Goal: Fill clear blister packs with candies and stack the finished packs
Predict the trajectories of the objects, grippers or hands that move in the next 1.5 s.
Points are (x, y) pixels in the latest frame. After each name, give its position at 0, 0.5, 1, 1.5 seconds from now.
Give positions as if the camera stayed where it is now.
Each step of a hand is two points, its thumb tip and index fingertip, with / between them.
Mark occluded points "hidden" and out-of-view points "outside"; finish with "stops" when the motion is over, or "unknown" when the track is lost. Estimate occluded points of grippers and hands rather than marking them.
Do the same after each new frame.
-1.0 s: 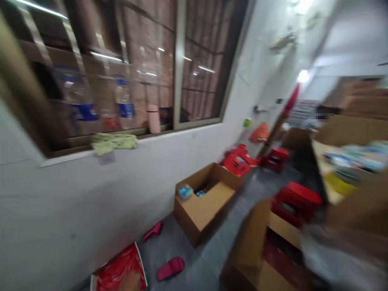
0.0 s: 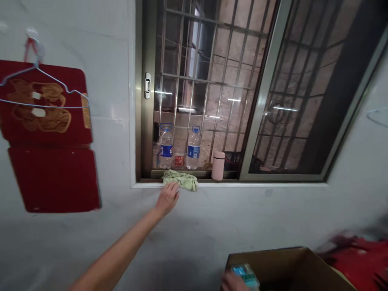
pink thermos bottle: (218, 167) (218, 167) (219, 165) (225, 238)
pink thermos lid: (219, 154) (219, 154) (221, 156) (222, 214)
left hand: (177, 194)/(181, 189) (181, 183)/(179, 181) (180, 182)/(178, 181) (210, 211)/(206, 187)
right hand: (206, 248)/(205, 242) (187, 182)/(186, 181) (212, 168)/(225, 165) (222, 246)/(222, 223)

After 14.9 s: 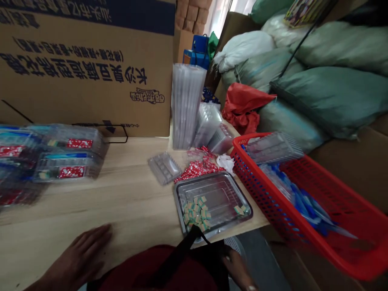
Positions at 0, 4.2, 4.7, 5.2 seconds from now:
small stack of clear blister trays: (164, 167) (164, 167) (150, 192) (130, 228)
clear blister tray: hidden (126, 176) (109, 181) (109, 181)
left hand: (104, 256)/(112, 236) (125, 168)/(118, 160) unknown

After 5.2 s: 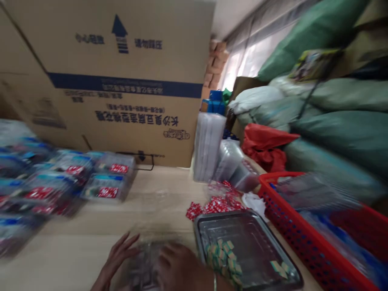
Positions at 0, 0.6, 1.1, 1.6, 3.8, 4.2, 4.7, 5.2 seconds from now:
small stack of clear blister trays: (149, 267) (156, 272) (153, 268) (154, 261) (169, 263) outside (153, 287) (157, 281)
clear blister tray: hidden (158, 212) (155, 206) (157, 199) stops
clear blister tray: hidden hidden hidden hidden hidden (139, 287) (143, 268) (111, 252)
right hand: (152, 278)/(154, 277) (175, 190)/(169, 187) outside (144, 282)/(152, 281) outside/(169, 290) (169, 286)/outside (164, 255)/(161, 265) (157, 252)/(158, 248)

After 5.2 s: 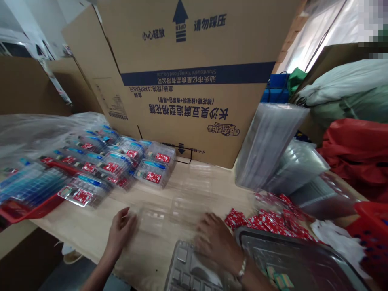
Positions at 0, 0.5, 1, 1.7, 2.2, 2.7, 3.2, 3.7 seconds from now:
small stack of clear blister trays: (194, 271) (198, 265) (208, 266) (200, 269) (208, 264) (198, 282) (201, 286) outside
clear blister tray: (156, 226) (156, 214) (156, 214) (156, 214) (156, 214) hidden hidden hidden
clear blister tray: hidden hidden hidden (153, 260) (157, 273) (157, 273) (157, 273) hidden
clear blister tray: hidden hidden hidden hidden (204, 254) (172, 225) (167, 225) (188, 225)
left hand: (135, 214)/(130, 210) outside/(193, 278) outside/(204, 269) (139, 244)/(136, 233) (201, 281)/(199, 264) (165, 216)/(161, 205) (157, 216)/(161, 211) (197, 237)/(197, 228)
right hand: (195, 243)/(196, 239) outside/(206, 284) (201, 286)/(205, 288) outside (219, 283)/(217, 290) outside/(198, 260) outside/(205, 258) outside

